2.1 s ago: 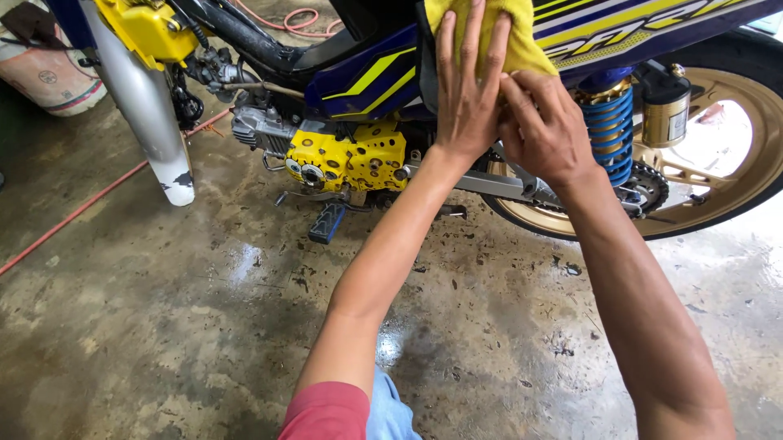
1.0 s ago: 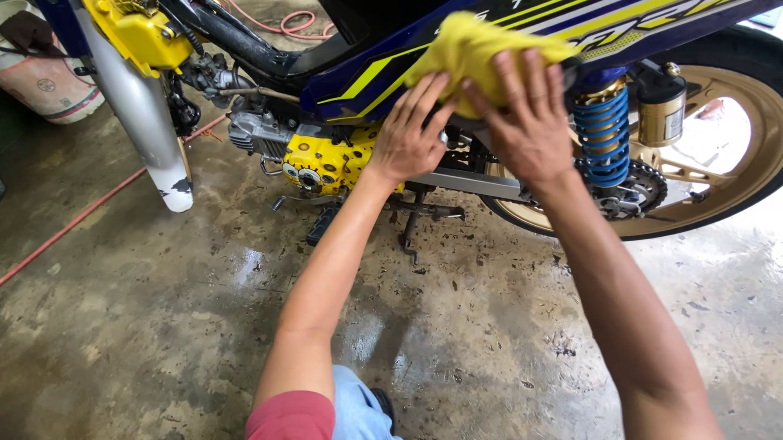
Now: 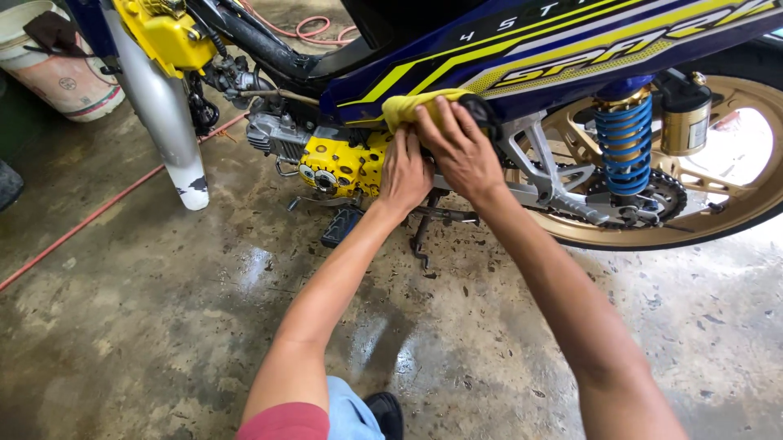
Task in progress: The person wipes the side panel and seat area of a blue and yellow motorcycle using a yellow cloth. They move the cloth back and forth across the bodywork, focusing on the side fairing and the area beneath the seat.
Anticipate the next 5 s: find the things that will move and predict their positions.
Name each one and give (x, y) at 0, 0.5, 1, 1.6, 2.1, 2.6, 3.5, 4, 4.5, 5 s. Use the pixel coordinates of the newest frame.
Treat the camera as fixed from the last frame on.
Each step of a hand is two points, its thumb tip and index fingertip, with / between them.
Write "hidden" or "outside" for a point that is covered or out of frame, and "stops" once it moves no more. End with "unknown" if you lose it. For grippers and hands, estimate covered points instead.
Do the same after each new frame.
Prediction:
yellow cloth with black trim: (438, 112) (497, 97) (641, 57) (582, 27) (629, 14) (688, 13) (638, 23) (633, 12) (627, 1) outside
left hand: (425, 157)/(421, 132) (468, 146)/(469, 117) (571, 137)/(591, 98) (514, 89)/(501, 34) (552, 90)/(570, 7) (548, 80)/(570, 22) (523, 95)/(538, 33) (519, 88)/(532, 28) (510, 92)/(521, 34) (521, 93)/(533, 37)
right hand: (441, 138)/(424, 117) (496, 128)/(466, 105) (613, 69)/(624, 71) (531, 68)/outside (577, 21)/outside (639, 9)/outside (592, 25)/outside unknown

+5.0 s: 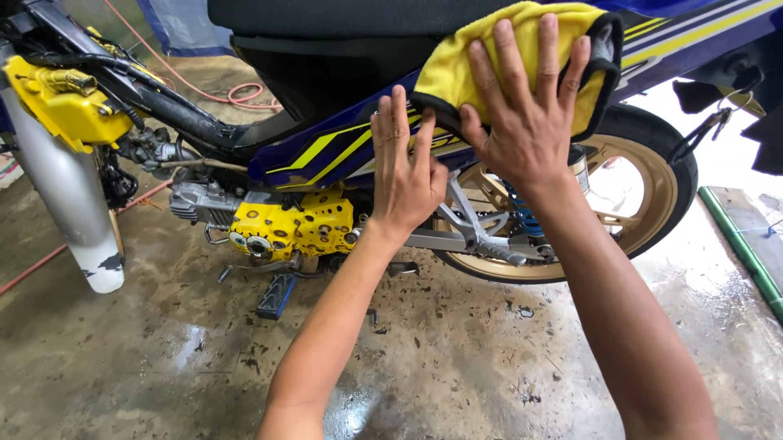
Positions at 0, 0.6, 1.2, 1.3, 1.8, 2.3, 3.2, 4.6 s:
yellow cloth with black trim: (520, 71) (500, 75) (539, 66) (522, 71) (465, 87) (498, 78) (516, 78) (556, 70)
left hand: (430, 154)/(431, 109) (435, 152)/(431, 110) (453, 151)/(467, 101) (447, 153)/(456, 103) (403, 155)/(401, 117) (432, 154)/(433, 104) (437, 159)/(448, 100) (462, 159)/(482, 95)
right hand: (457, 98)/(469, 40) (442, 117)/(442, 60) (481, 95)/(496, 35) (472, 102)/(484, 41) (416, 120)/(415, 66) (447, 115)/(453, 55) (469, 107)/(468, 52) (502, 99)/(509, 40)

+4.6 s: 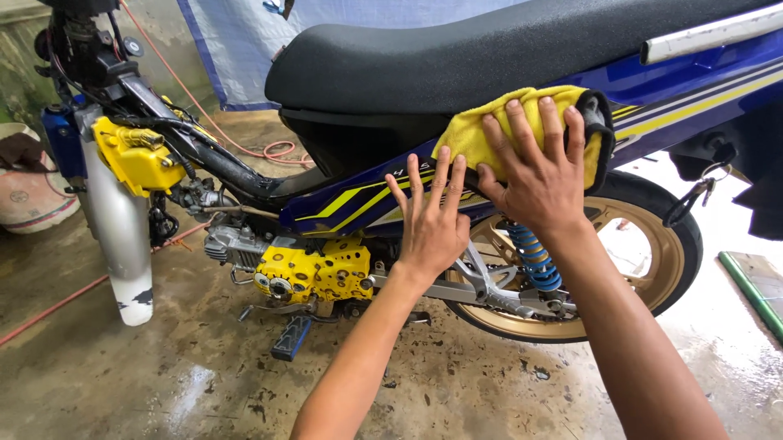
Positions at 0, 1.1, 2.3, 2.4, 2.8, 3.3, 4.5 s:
yellow cloth with black trim: (526, 138) (519, 138) (506, 145) (511, 145) (475, 148) (483, 142) (423, 163)
left hand: (454, 210)/(466, 157) (455, 207)/(455, 161) (454, 203)/(453, 164) (456, 205)/(460, 161) (436, 199)/(425, 165) (484, 178)/(473, 139) (467, 189)/(444, 155)
right hand: (483, 160)/(485, 114) (472, 159)/(478, 114) (456, 163)/(460, 119) (456, 161)/(467, 118) (430, 182)/(432, 131) (464, 168)/(469, 127) (443, 222)/(450, 174)

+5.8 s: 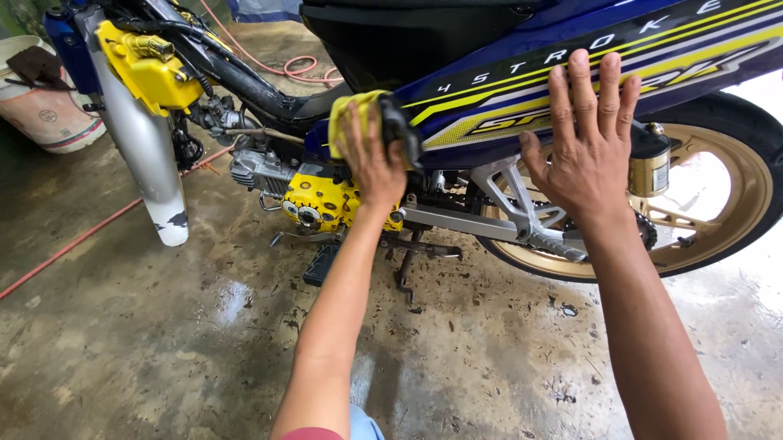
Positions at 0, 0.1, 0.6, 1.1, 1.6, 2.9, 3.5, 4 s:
yellow cloth with black trim: (374, 130) (363, 134) (457, 95) (389, 125) (326, 135) (380, 123) (574, 62) (594, 44)
left hand: (400, 133)/(374, 108) (387, 142)/(361, 113) (501, 121)/(487, 82) (424, 146)/(399, 108) (351, 137)/(327, 110) (423, 144)/(386, 106) (609, 82)/(639, 45) (661, 85)/(635, 4)
right hand: (523, 123)/(554, 67) (521, 123)/(555, 68) (524, 120)/(558, 66) (527, 113)/(560, 65) (520, 100)/(567, 64) (529, 104)/(578, 64) (609, 113)/(673, 56) (677, 97)/(758, 26)

